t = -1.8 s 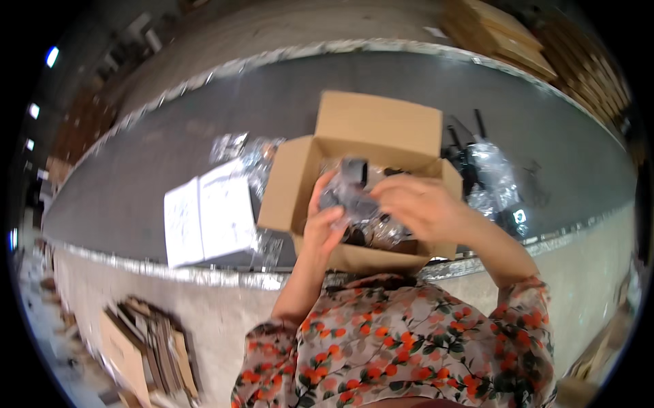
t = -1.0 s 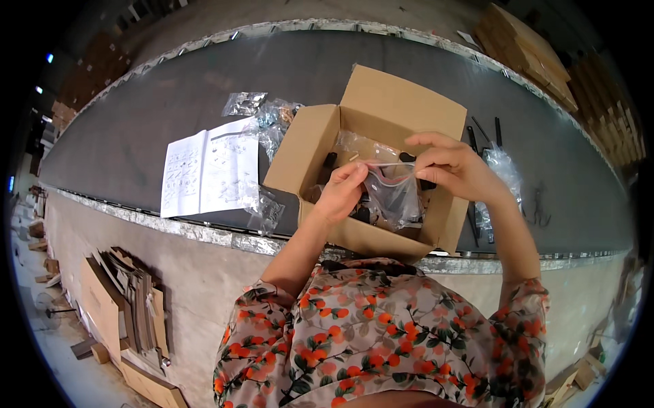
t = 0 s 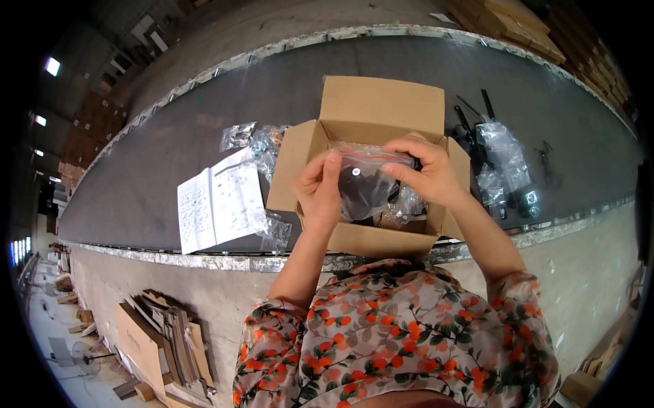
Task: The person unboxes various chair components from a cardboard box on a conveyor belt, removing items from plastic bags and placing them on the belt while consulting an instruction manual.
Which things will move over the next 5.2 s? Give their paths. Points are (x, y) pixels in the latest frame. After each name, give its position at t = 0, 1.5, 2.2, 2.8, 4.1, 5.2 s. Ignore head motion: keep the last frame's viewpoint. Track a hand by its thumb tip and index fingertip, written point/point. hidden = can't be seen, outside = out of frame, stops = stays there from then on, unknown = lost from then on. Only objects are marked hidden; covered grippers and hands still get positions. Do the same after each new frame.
clear zip bag of black parts: (366, 184) (368, 167) (370, 170) (369, 170) (372, 173) (365, 165)
left hand: (334, 155)/(344, 153) (361, 145)/(364, 145) (367, 148)/(369, 148) (363, 149)/(366, 149) (366, 152)/(369, 154) (347, 141)/(349, 144)
right hand: (388, 167)/(387, 152) (373, 150)/(373, 149) (375, 154)/(375, 155) (382, 157)/(381, 157) (374, 159)/(373, 157) (384, 151)/(384, 150)

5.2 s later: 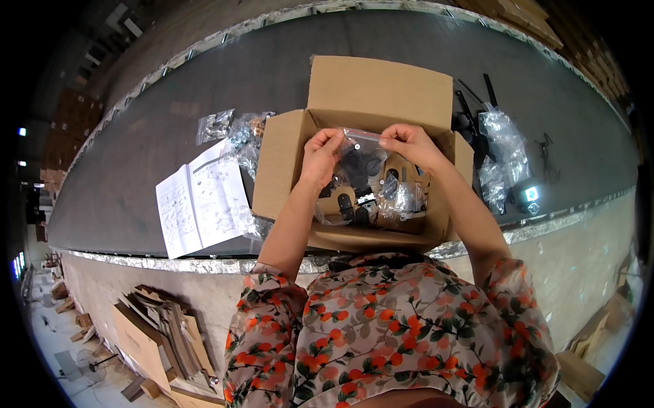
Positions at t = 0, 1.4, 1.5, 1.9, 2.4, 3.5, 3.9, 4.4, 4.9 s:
left hand: (339, 132)/(342, 135) (361, 148)/(359, 139) (361, 148)/(360, 141) (361, 147)/(361, 143) (363, 146)/(363, 143) (356, 145)/(354, 141) (354, 144)/(354, 141) (348, 140)/(351, 140) (354, 144)/(355, 142)
right hand: (382, 144)/(381, 142) (381, 146)/(379, 144) (378, 147)/(376, 145) (378, 145)/(377, 145) (372, 148)/(371, 145) (377, 145)/(378, 144) (380, 147)/(380, 146) (380, 148)/(381, 148) (367, 144)/(368, 143)

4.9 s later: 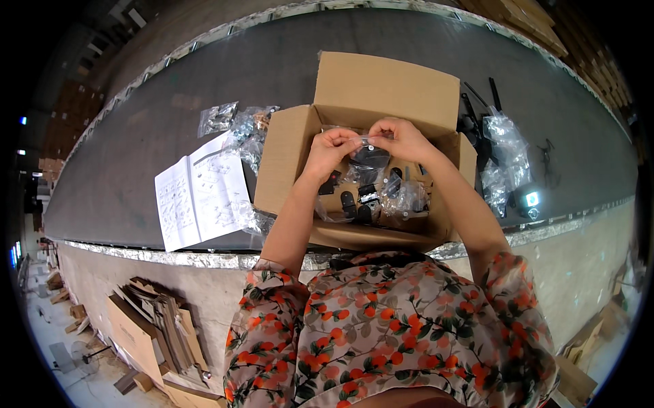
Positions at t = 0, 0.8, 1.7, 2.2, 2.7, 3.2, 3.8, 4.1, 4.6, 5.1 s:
clear zip bag of black parts: (368, 160) (368, 165) (367, 166) (364, 167) (364, 165) (368, 163) (368, 158) (369, 160) (376, 170) (393, 178)
left hand: (357, 142)/(358, 140) (370, 139)/(371, 139) (373, 142)/(372, 140) (374, 144)/(370, 140) (371, 141)/(370, 137) (371, 138)/(370, 136) (366, 138)/(366, 137) (365, 140)/(364, 138) (363, 153)/(360, 151) (372, 158)/(369, 159)
right hand: (371, 142)/(372, 141) (377, 137)/(380, 135) (386, 140)/(387, 137) (378, 139)/(381, 137) (379, 139)/(380, 136) (389, 140)/(392, 138) (396, 142)/(397, 141) (401, 146)/(396, 142) (369, 157)/(369, 150) (388, 163)/(388, 161)

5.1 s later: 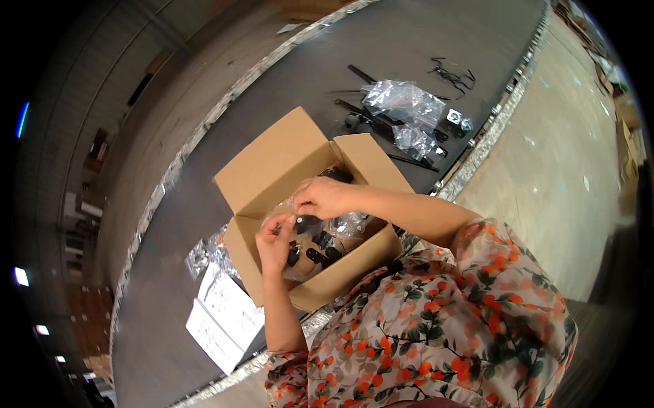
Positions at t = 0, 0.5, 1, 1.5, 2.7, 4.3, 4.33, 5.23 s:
clear zip bag of black parts: (305, 222) (293, 240) (225, 283) (174, 286) (181, 298) stops
empty clear plastic bag: hidden hidden hidden hidden hidden (329, 232) (329, 232) (309, 226)
left hand: (291, 219)/(290, 220) (270, 249)/(269, 250) (192, 297)/(195, 295) (158, 292)/(162, 292) (225, 316)/(225, 311) (280, 286)/(286, 275) (280, 287)/(287, 277) (302, 239)/(304, 226)
right hand: (302, 213)/(302, 211) (301, 225)/(301, 223) (319, 208)/(317, 203) (341, 208)/(343, 205) (366, 151)/(365, 146) (333, 235)/(331, 232) (334, 234)/(332, 231) (305, 202)/(303, 201)

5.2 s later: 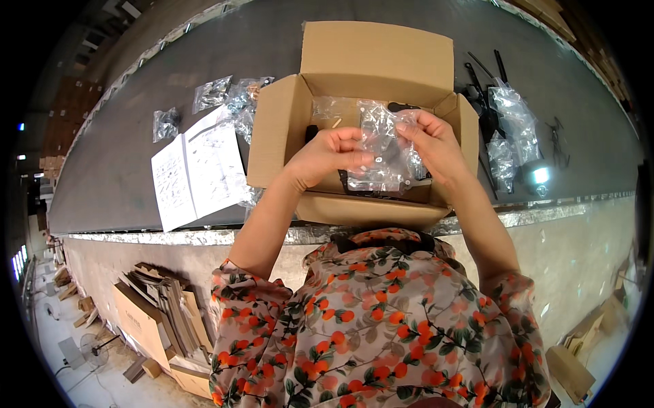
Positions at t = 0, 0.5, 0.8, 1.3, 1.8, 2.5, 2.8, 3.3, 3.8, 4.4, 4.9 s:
empty clear plastic bag: (382, 149) (393, 146) (370, 140) (370, 136) (372, 127) (378, 130) (375, 125) (374, 125) (372, 124) (392, 151) (403, 167)
left hand: (368, 156)/(374, 143) (356, 141)/(346, 116) (330, 123)/(313, 102) (332, 118)/(327, 101) (334, 105)/(332, 92) (332, 109)/(330, 95) (330, 107)/(328, 93) (331, 107)/(326, 91) (335, 111)/(325, 90) (373, 136)/(370, 98) (395, 171)/(380, 128)
right hand: (402, 125)/(395, 121) (428, 127)/(427, 113) (411, 140)/(407, 131) (402, 123)/(399, 118) (412, 117)/(412, 115) (414, 130)/(410, 117) (413, 136)/(409, 127) (407, 120)/(403, 121) (413, 114)/(407, 114) (392, 136)/(393, 134) (403, 147)/(400, 147)

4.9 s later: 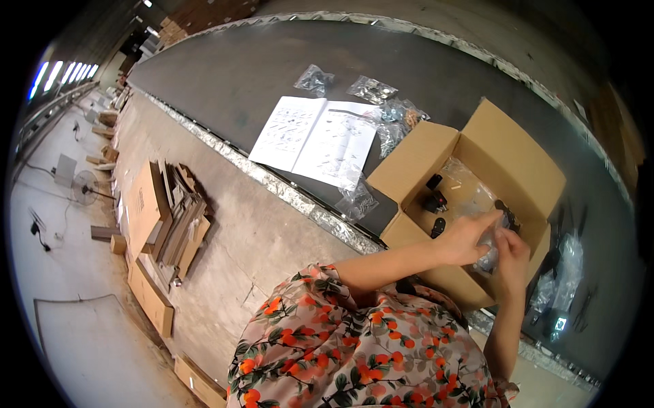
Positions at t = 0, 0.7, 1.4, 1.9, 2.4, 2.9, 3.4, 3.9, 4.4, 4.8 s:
empty clear plastic bag: (490, 248) (483, 246) (497, 244) (479, 234) (480, 245) (474, 215) (465, 206) (468, 208) (473, 207) (479, 215)
pair of black caster wheels: hidden hidden hidden (543, 231) (543, 231) (543, 231) (543, 231) (541, 229) (574, 233) (552, 219)
left hand: (486, 246)/(498, 210) (479, 225)/(478, 226) (487, 268)/(521, 227) (473, 250)/(494, 204) (470, 263)/(496, 218) (475, 239)/(482, 197) (467, 229)/(469, 187) (468, 230)/(473, 186) (477, 231)/(477, 186) (482, 239)/(485, 192)
right hand: (498, 234)/(494, 233) (490, 230)/(494, 232) (499, 229)/(496, 228) (486, 232)/(489, 226) (492, 240)/(492, 237) (550, 297)/(553, 295) (544, 253)/(550, 225) (539, 251)/(544, 219) (564, 242)/(573, 221) (570, 238)/(548, 197)

